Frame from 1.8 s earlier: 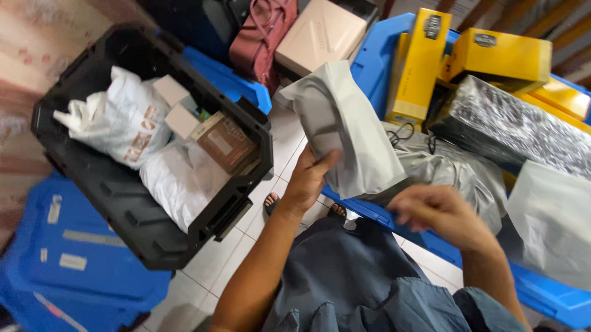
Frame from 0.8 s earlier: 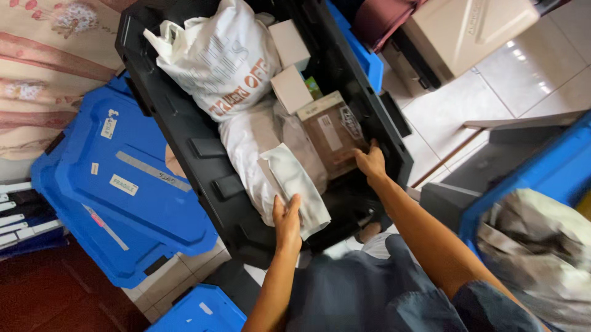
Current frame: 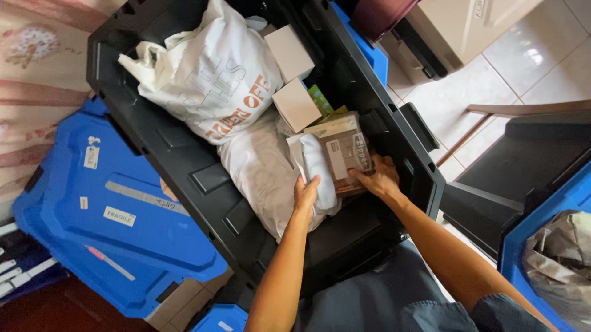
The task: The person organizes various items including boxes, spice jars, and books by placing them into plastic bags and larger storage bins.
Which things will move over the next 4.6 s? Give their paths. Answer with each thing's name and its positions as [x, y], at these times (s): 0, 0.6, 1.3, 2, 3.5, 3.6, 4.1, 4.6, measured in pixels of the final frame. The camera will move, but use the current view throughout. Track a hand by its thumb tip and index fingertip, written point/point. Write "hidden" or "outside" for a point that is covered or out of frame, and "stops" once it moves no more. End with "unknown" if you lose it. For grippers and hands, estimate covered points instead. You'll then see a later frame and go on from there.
small frosted pouch: [312, 171] [306, 188] [433, 177] outside outside outside outside outside
zipper bag of books: [344, 157] [339, 160] outside outside outside outside outside outside
left hand: [318, 176]/[311, 171] [304, 181]/[310, 179] [467, 248]/[462, 224] outside outside outside outside outside
right hand: [351, 175]/[372, 159] [338, 187]/[355, 176] outside outside outside outside outside outside

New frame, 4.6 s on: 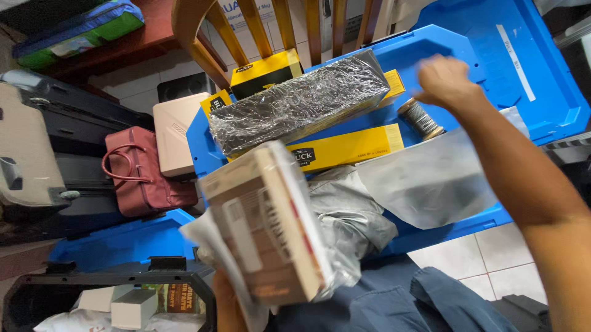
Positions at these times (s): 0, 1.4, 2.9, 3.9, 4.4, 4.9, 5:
zipper bag of books: [268, 226] [329, 245] stops
spice jar with black cap: [421, 120] outside outside hidden hidden hidden hidden
left hand: [238, 253]/[242, 235] outside/[354, 328] outside outside outside outside outside
right hand: [412, 99]/[421, 85] outside outside outside outside outside/[204, 320] outside/[195, 316]

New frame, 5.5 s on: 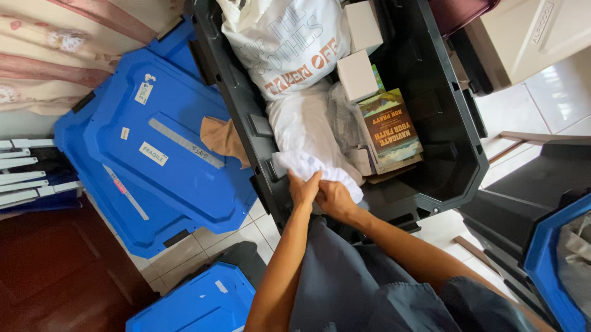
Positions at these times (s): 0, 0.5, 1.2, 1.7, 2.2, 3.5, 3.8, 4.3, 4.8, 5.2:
white Berkey plastic bag: [314, 161] [313, 160] [309, 171] [401, 194] outside outside outside outside outside outside
left hand: [316, 174]/[292, 171] [294, 172]/[286, 151] [306, 195]/[298, 162] [381, 223]/[385, 214] outside outside outside outside outside outside
right hand: [315, 195]/[316, 188] [335, 193]/[339, 142] [354, 198]/[354, 163] [424, 237]/[412, 224] outside outside outside outside outside outside

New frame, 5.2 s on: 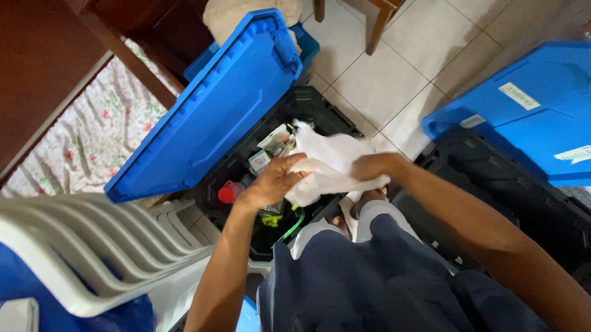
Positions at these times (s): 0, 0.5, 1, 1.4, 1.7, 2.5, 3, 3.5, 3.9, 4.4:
white Berkey plastic bag: [331, 166] [365, 146] [413, 60] outside outside outside outside outside outside outside
left hand: [310, 174]/[311, 164] [318, 177]/[309, 147] [366, 91]/[353, 49] outside outside outside outside outside outside outside
right hand: [353, 173]/[357, 173] [412, 143]/[411, 138] [465, 69]/[456, 58] outside outside outside outside outside outside outside

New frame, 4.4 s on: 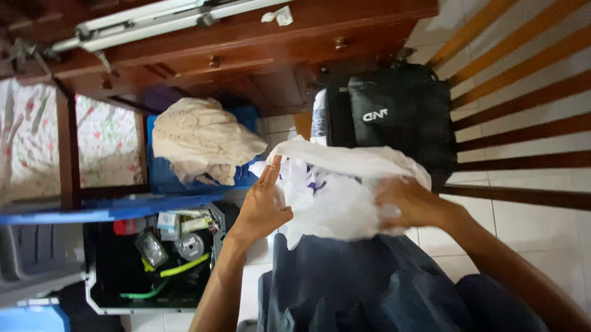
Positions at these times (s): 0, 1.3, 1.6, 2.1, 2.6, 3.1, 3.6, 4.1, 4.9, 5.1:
white Berkey plastic bag: [342, 189] outside outside outside outside outside outside outside outside outside
white cloth with purple print: [309, 178] outside outside outside outside [217, 293] [206, 295] [204, 294] outside outside
left hand: [289, 208]/[275, 153] outside outside outside outside outside outside outside outside outside
right hand: [377, 228]/[374, 202] outside outside outside outside [180, 305]/[170, 316] [172, 313]/[158, 323] [168, 313]/[153, 326] outside outside

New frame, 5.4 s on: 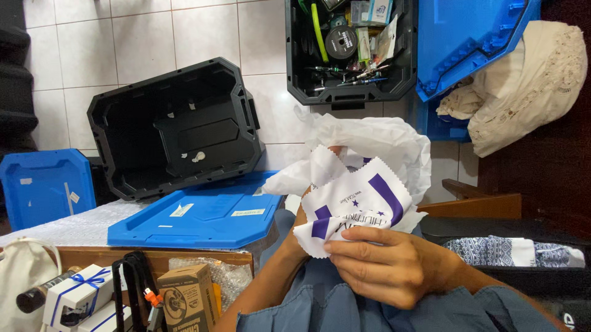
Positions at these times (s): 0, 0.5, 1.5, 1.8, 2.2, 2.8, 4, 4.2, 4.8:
white Berkey plastic bag: [369, 149] [366, 159] [317, 192] [290, 161] [235, 103] outside outside outside outside
white cloth with purple print: [356, 205] [345, 211] [282, 185] hidden hidden hidden hidden hidden hidden
left hand: [346, 217]/[343, 177] [346, 227]/[327, 161] [244, 220]/[223, 188] [230, 222]/[202, 193] [170, 157]/[160, 147] [41, 21]/[43, 13] outside outside outside
right hand: [347, 274]/[341, 265] [369, 204]/[366, 198] [381, 189]/[363, 171] [352, 130]/[335, 120] [300, 63]/[275, 55] outside outside outside outside

